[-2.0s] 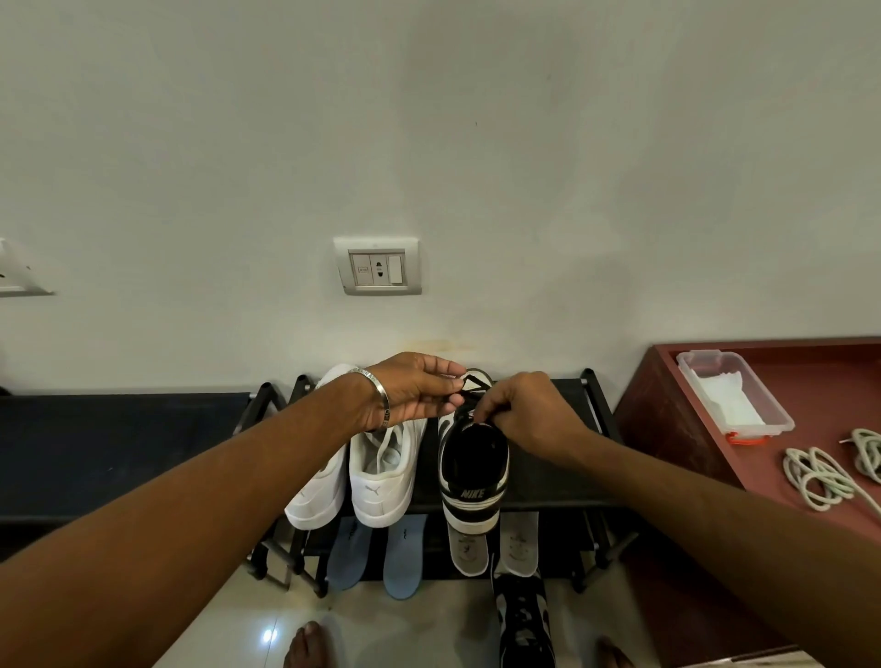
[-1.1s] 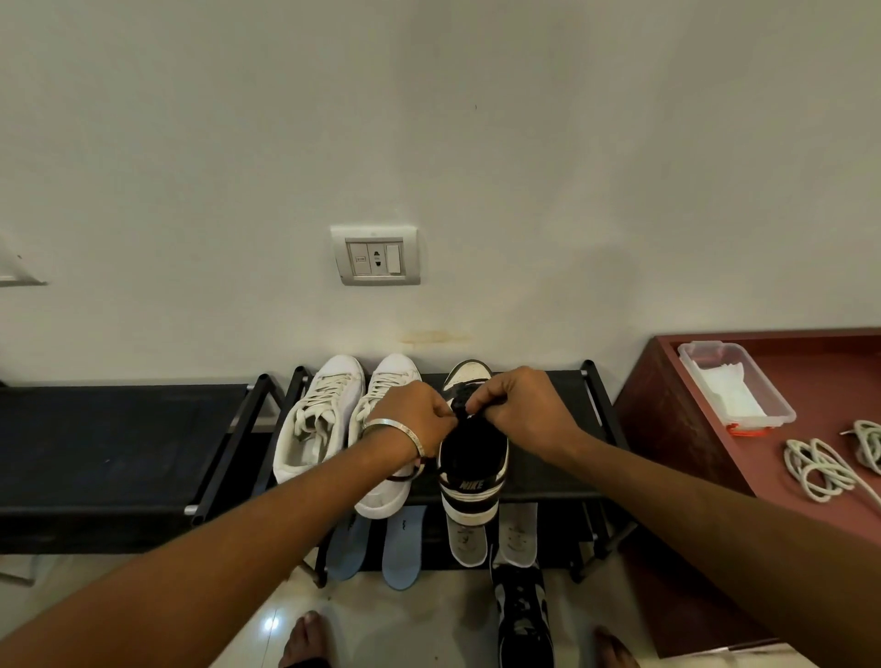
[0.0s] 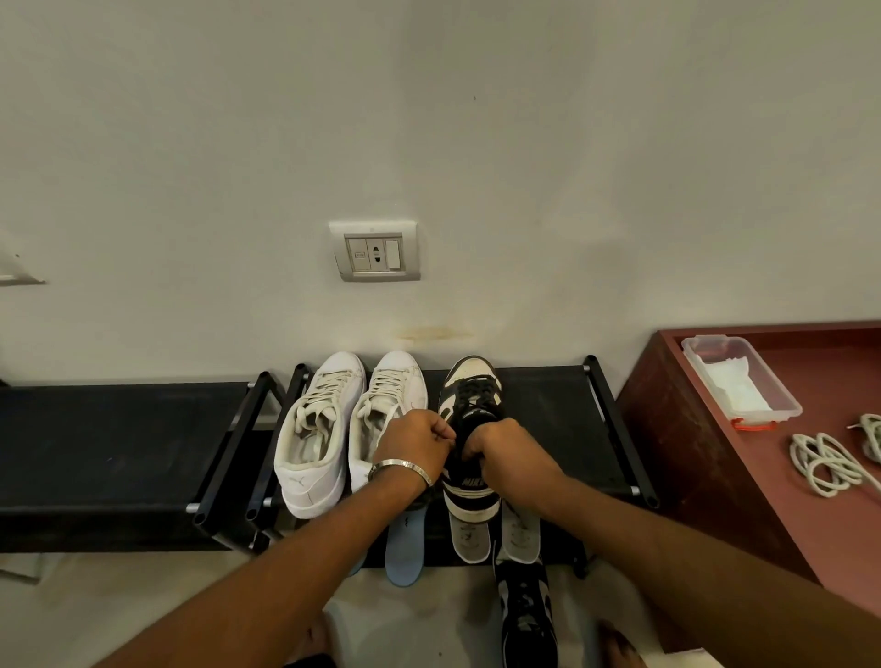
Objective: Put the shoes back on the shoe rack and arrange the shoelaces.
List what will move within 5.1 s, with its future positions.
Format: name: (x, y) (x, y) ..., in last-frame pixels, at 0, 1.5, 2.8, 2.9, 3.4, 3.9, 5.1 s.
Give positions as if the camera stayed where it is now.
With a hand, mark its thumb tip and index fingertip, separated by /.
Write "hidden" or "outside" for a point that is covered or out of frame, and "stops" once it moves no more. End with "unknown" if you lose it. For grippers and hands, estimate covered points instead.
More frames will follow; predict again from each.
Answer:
left hand: (447, 440)/(457, 441) (469, 429)/(471, 427) (466, 413)/(466, 392) (460, 408)/(463, 399) (465, 435)/(468, 429) (465, 419)/(447, 403) (470, 486)/(455, 426)
right hand: (483, 456)/(458, 455) (514, 441)/(517, 431) (498, 427)/(492, 405) (502, 422)/(494, 409) (495, 430)/(492, 425) (489, 423)/(509, 407) (486, 460)/(474, 431)

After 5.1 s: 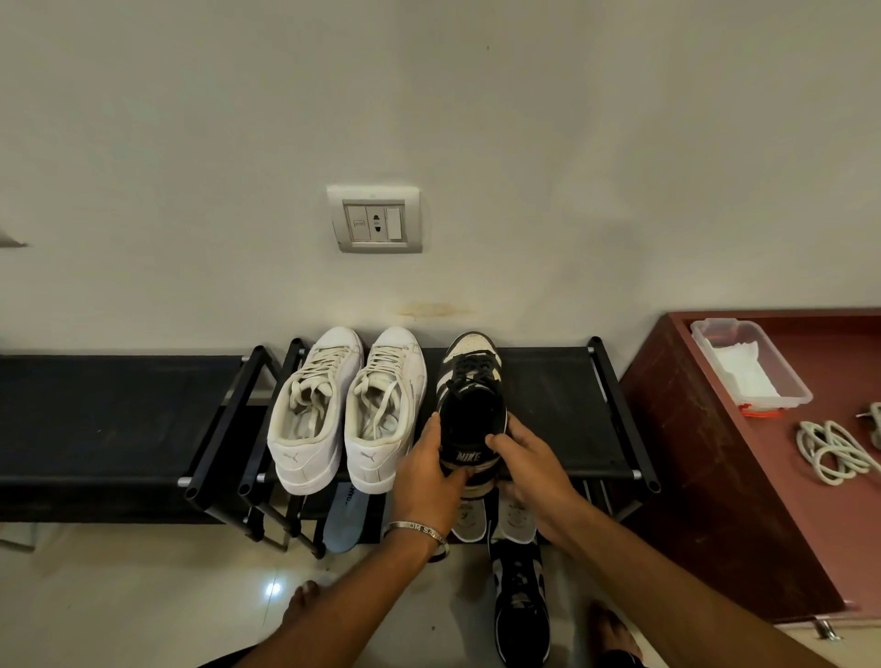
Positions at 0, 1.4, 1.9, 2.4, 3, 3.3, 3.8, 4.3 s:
black and white Nike sneaker: (520, 596) (520, 596) (520, 596) (524, 590) (518, 599) (519, 602) (519, 625) outside
left hand: (469, 467)/(456, 405) (498, 538)/(478, 500) (524, 592)/(516, 581) (510, 579)/(505, 571) (505, 596)/(504, 607) (508, 598)/(505, 606) (504, 622)/(497, 619) outside/(511, 657)
right hand: (487, 441)/(475, 411) (552, 533)/(560, 517) (572, 604)/(576, 585) (539, 584)/(543, 573) (530, 593)/(535, 595) (536, 596)/(541, 595) (539, 627)/(541, 633) outside

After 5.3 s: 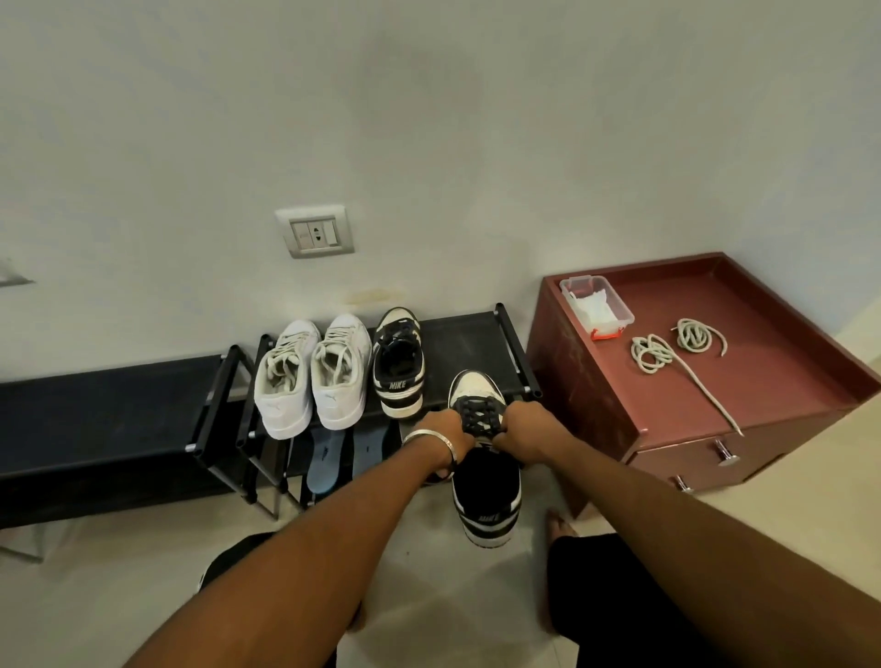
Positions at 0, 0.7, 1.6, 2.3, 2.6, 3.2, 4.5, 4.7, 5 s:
black and white Nike sneaker: (483, 457) (462, 369) (455, 348) stops
left hand: (466, 439)/(455, 445) (444, 350)/(437, 358) (438, 330)/(435, 339) (436, 328)/(431, 323) (434, 307)/(441, 307) (359, 195)/(368, 198) (434, 335)/(444, 314) (435, 328)/(443, 310) (440, 322)/(442, 313)
right hand: (498, 439)/(508, 439) (475, 351)/(482, 353) (469, 327)/(469, 326) (473, 330)/(473, 333) (473, 305)/(468, 305) (516, 207)/(505, 197) (474, 346)/(460, 328) (472, 339)/(458, 323) (466, 324)/(460, 324)

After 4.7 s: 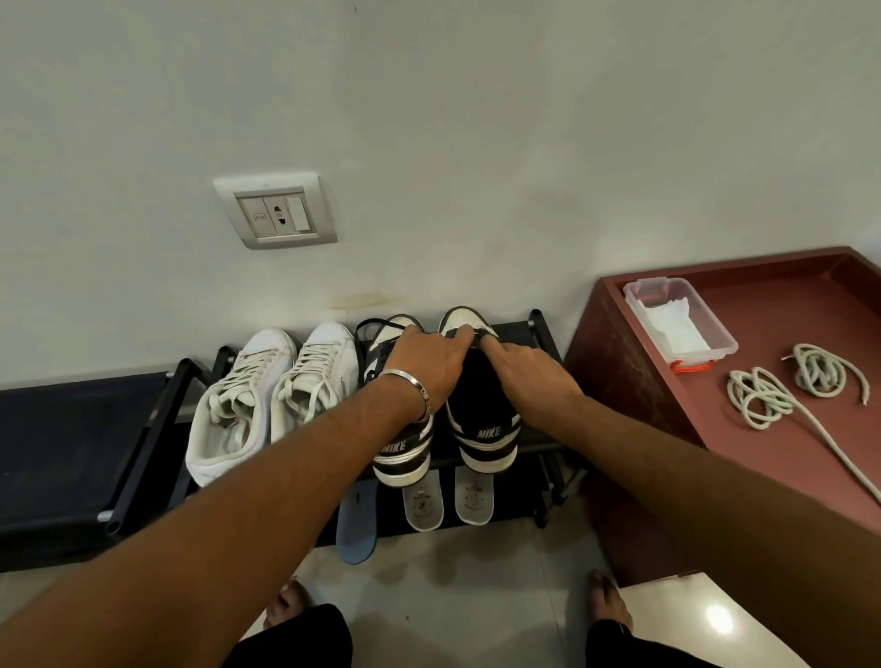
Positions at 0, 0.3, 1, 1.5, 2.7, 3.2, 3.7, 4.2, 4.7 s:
left hand: (451, 356)/(463, 330) (459, 348)/(461, 333) (398, 333)/(397, 337) (457, 217)/(451, 227) (487, 101)/(485, 110) (421, 176)/(411, 187) (487, 219)/(478, 230) (486, 238)/(490, 243) (482, 240)/(484, 235)
right hand: (505, 373)/(484, 350) (496, 351)/(487, 349) (561, 334)/(562, 340) (508, 229)/(515, 243) (466, 244)/(465, 274) (487, 195)/(495, 207) (486, 210)/(483, 203) (499, 206)/(497, 205) (494, 246)/(491, 227)

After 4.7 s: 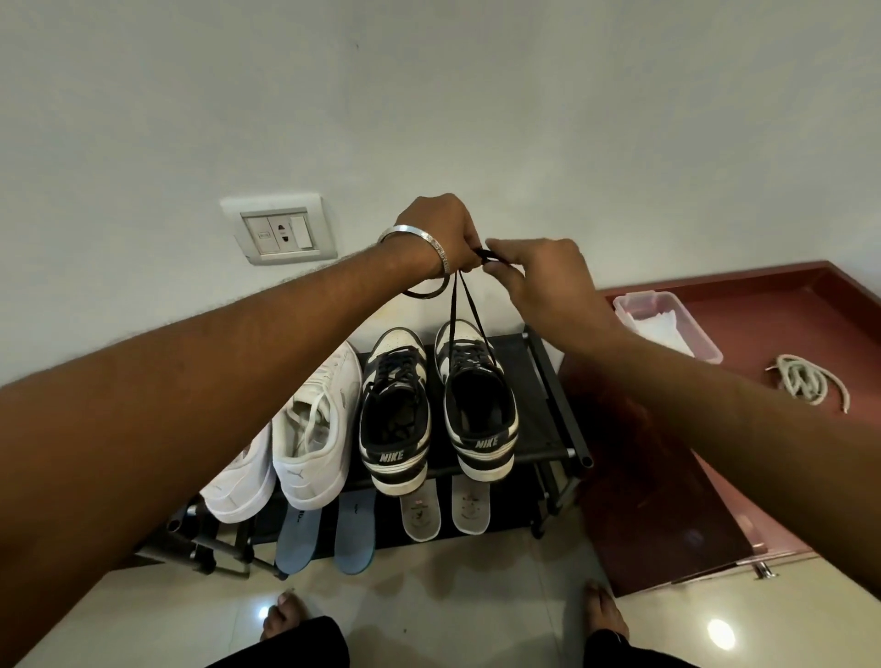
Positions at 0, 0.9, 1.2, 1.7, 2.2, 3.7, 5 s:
left hand: (476, 257)/(478, 253) (469, 289)/(464, 288) (482, 316)/(479, 308) (495, 329)/(484, 319) (490, 369)/(480, 364) (466, 402)/(478, 392) (437, 449)/(419, 437)
right hand: (488, 264)/(485, 245) (472, 305)/(468, 303) (485, 314)/(487, 319) (479, 305)/(488, 312) (477, 359)/(469, 343) (508, 404)/(490, 394) (497, 414)/(489, 370)

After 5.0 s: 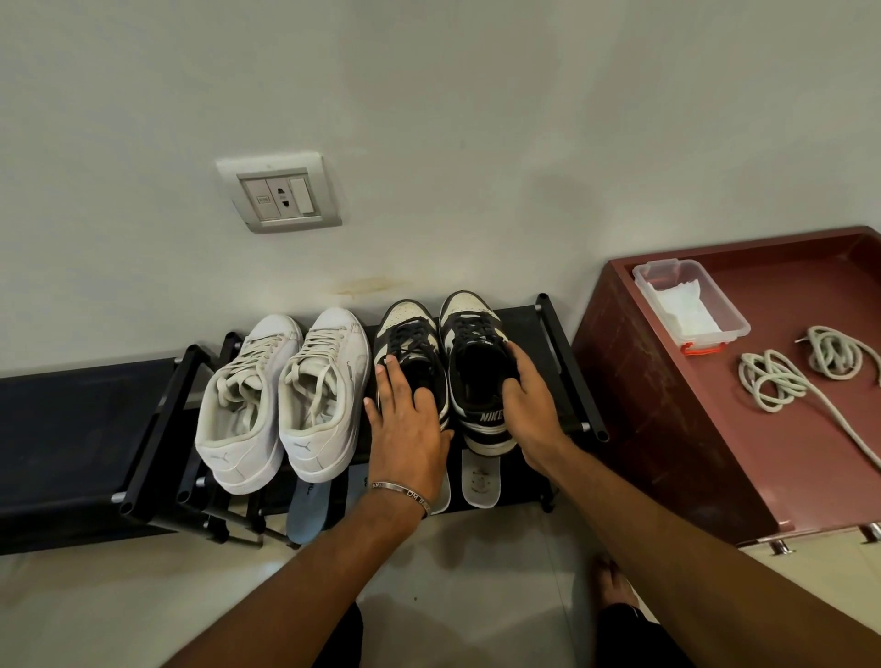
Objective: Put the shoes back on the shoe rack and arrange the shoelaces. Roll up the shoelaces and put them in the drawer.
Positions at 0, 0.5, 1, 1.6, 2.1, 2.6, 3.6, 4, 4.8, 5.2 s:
loosely bundled off-white shoelace: (774, 381) (774, 381) (774, 381) (774, 381) (774, 381) (776, 384) (817, 382) (829, 432) (870, 422) outside
left hand: (447, 423)/(428, 410) (438, 425)/(426, 404) (524, 404)/(500, 349) (724, 416)/(695, 356) (823, 451)/(804, 399) (856, 469)/(861, 467) (876, 455)/outside (808, 356)/(818, 351) (868, 399)/outside (774, 346)/(789, 340)
right hand: (509, 387)/(501, 342) (511, 383)/(521, 351) (576, 396)/(584, 360) (803, 456)/(810, 397) outside (880, 472)/(877, 459) (864, 446)/(849, 434) (815, 473)/(802, 482) (880, 441)/(868, 435) outside

